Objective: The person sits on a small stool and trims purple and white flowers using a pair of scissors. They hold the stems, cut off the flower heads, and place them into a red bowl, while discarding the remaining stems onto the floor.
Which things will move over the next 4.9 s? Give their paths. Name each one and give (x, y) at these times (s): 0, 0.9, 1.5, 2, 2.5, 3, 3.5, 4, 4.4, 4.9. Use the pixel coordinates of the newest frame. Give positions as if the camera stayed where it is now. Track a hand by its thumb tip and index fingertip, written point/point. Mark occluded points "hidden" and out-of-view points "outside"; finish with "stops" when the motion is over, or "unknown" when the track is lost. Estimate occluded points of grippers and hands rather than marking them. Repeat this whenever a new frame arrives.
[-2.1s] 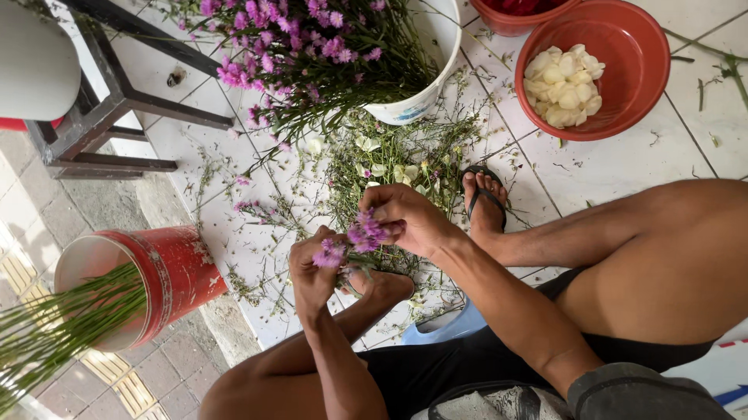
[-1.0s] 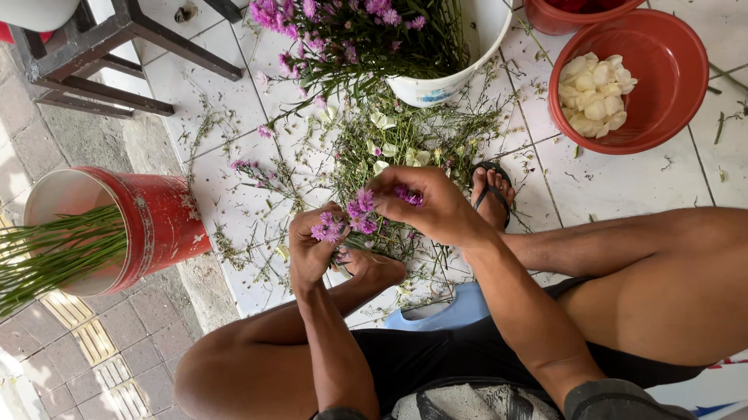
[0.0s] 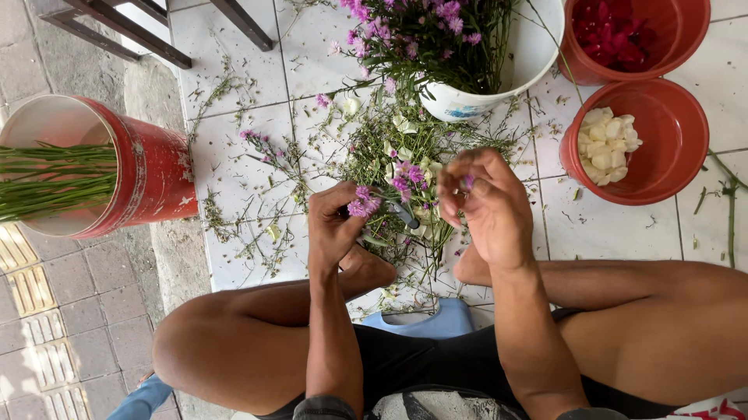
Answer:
branching purple flower sprig: (376, 196) (285, 181) (233, 112) (271, 117) (284, 118) (265, 114) (265, 109) (287, 101) (326, 83) (305, 82)
left hand: (377, 204)/(371, 212) (301, 177)/(307, 180) (227, 118)/(234, 97) (316, 140)/(332, 142) (325, 143)/(344, 146) (303, 140)/(323, 143) (337, 144)/(321, 119) (354, 147)/(358, 139) (372, 150)/(375, 155) (360, 151)/(368, 139)
right hand: (472, 185)/(453, 172) (529, 157)/(512, 173) (353, 216)/(352, 214) (358, 189)/(358, 175) (356, 176)/(351, 164) (368, 199)/(361, 187) (363, 187)/(363, 186) (401, 189)/(402, 193) (356, 135)/(357, 133) (352, 136)/(356, 137)

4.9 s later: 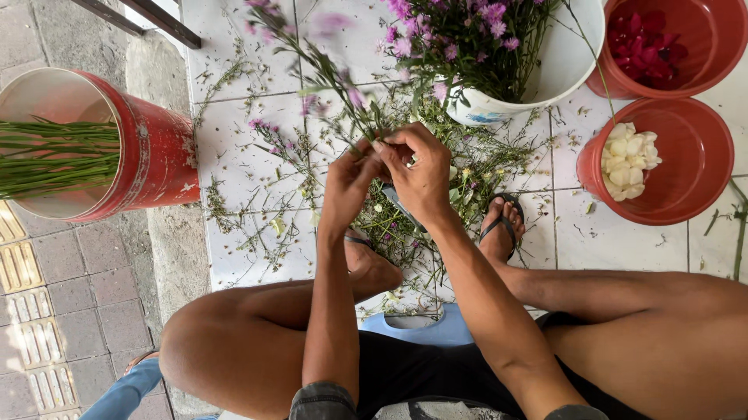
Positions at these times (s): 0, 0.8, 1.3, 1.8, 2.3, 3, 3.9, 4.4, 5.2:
branching purple flower sprig: (333, 79) (340, 84) (334, 95) (357, 92) (344, 100) (354, 106) (333, 102) (327, 103) (314, 109)
left hand: (384, 156)/(393, 143) (375, 151)/(381, 135) (366, 140)/(375, 139) (374, 144)/(385, 145) (368, 146)/(386, 160) (357, 146)/(372, 151) (347, 147)/(358, 147) (345, 139)/(352, 135) (349, 134)/(360, 131)
right hand: (379, 140)/(382, 141) (382, 135)/(379, 130) (388, 161)/(389, 159) (381, 126)/(381, 127) (405, 123)/(398, 112) (377, 168)/(376, 163) (400, 142)/(398, 132) (394, 158)/(395, 151) (399, 174)/(398, 169)

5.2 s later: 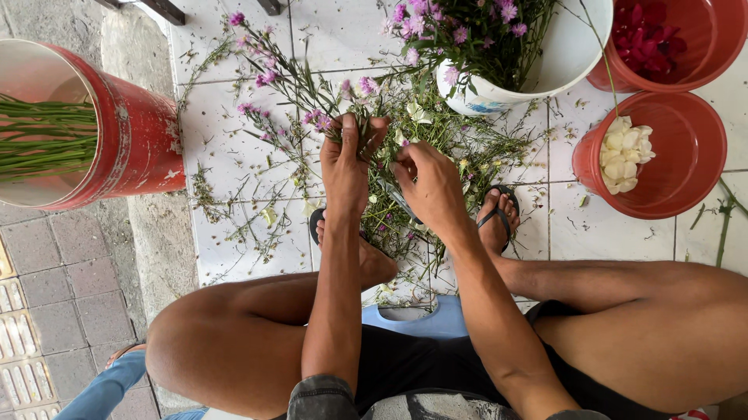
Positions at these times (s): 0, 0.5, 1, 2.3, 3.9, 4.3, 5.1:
branching purple flower sprig: (310, 93) (314, 98) (301, 102) (269, 134) stops
short leafy purple flower sprig: hidden hidden hidden hidden hidden (444, 32) (225, 121)
left hand: (349, 121)/(361, 118) (360, 124)/(374, 118) (337, 123)/(361, 112) (308, 166)/(286, 164) (485, 127)/(480, 100) (466, 111)/(484, 123) (300, 153)/(310, 140)
right hand: (399, 165)/(398, 159) (381, 163)/(380, 161) (382, 164)/(380, 160) (407, 203)/(411, 198) unknown

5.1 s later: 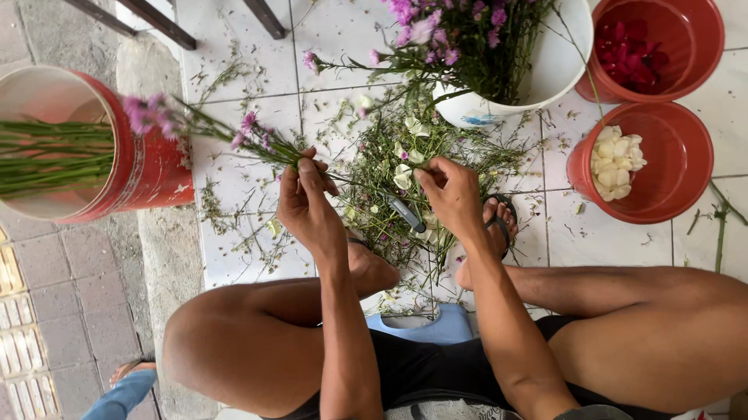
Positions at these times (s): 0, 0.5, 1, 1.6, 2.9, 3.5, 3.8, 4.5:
short leafy purple flower sprig: (240, 138) (260, 148) (298, 154) (289, 153) (310, 144) (298, 160) (319, 158) (328, 166)
left hand: (307, 166)/(317, 154) (305, 166)/(312, 162) (343, 168)/(346, 180) (340, 169)/(336, 175) (363, 173)/(363, 173) (338, 168)/(351, 172) (334, 176)/(344, 162) (354, 174)/(360, 173)
right hand: (420, 176)/(418, 172) (401, 203)/(399, 200) (378, 196)/(375, 190) (385, 193)/(384, 193) (369, 202)/(371, 189) (379, 206)/(382, 194) (385, 210)/(382, 206) (396, 195)/(396, 195)

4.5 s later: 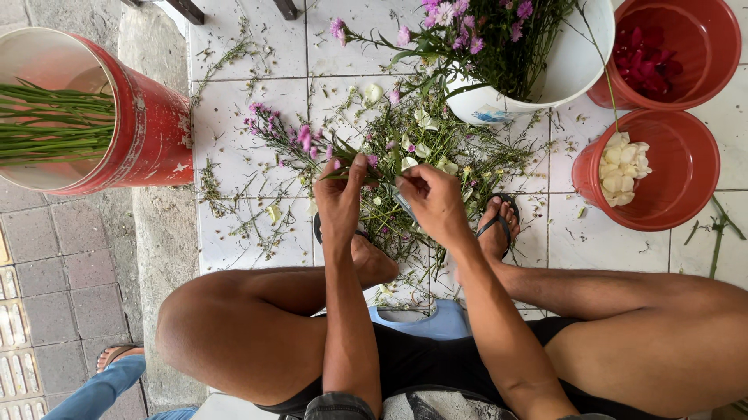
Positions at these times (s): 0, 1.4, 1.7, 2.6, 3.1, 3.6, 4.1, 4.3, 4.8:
branching purple flower sprig: (275, 132) hidden (268, 166) (340, 135) (337, 137) (331, 142) hidden hidden hidden
short leafy purple flower sprig: (333, 152) (275, 137) (273, 149) (335, 119) (331, 122) (341, 127) hidden hidden hidden
long leafy purple flower stem: hidden hidden hidden hidden hidden hidden (413, 36) (358, 86) (333, 121)
left hand: (364, 159)/(368, 159) (330, 174)/(317, 159) (314, 175)/(312, 177) (352, 163)/(352, 163) (348, 161)/(356, 166) (327, 163)/(310, 159) (463, 104)/(457, 94) (463, 60)/(455, 49) (421, 94)/(415, 100)
right hand: (402, 185)/(402, 185) (435, 171)/(440, 179) (427, 181)/(433, 188) (354, 104)/(352, 100) (354, 119)/(354, 117) (454, 128)/(457, 124) (476, 78)/(486, 74) (493, 96)/(508, 74) (500, 107)/(508, 90)

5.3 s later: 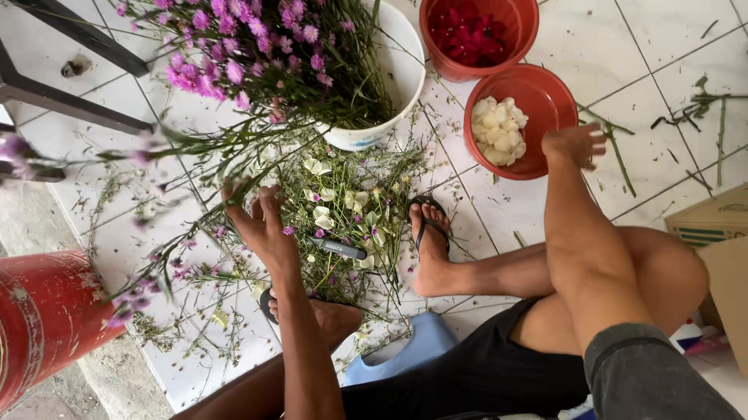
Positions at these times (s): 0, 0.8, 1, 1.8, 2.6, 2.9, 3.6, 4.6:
long leafy purple flower stem: (193, 233) (220, 229) (214, 233) (231, 231) (175, 239) (169, 228) (94, 216) (93, 237)
red bowl of white petals: (520, 121) (558, 23) (504, 31) (498, 50) (572, 181) (610, 267) hidden hidden
red bowl of dark red petals: (479, 29) (479, 29) (479, 29) (479, 29) (551, 184) (584, 253) hidden hidden
left hand: (262, 192)/(227, 181) (261, 197)/(235, 189) (261, 201)/(239, 191) (275, 196)/(254, 187) (213, 218)/(215, 214) (212, 211)/(216, 209) (201, 220)/(223, 211) (177, 235)/(198, 223)
right hand: (554, 139)/(590, 126) (618, 3)/outside (529, 47)/(530, 44) (565, 44)/(581, 51) (577, 222)/(580, 225) (599, 319)/(598, 314) (389, 273)/(380, 257) (339, 232)/(336, 227)

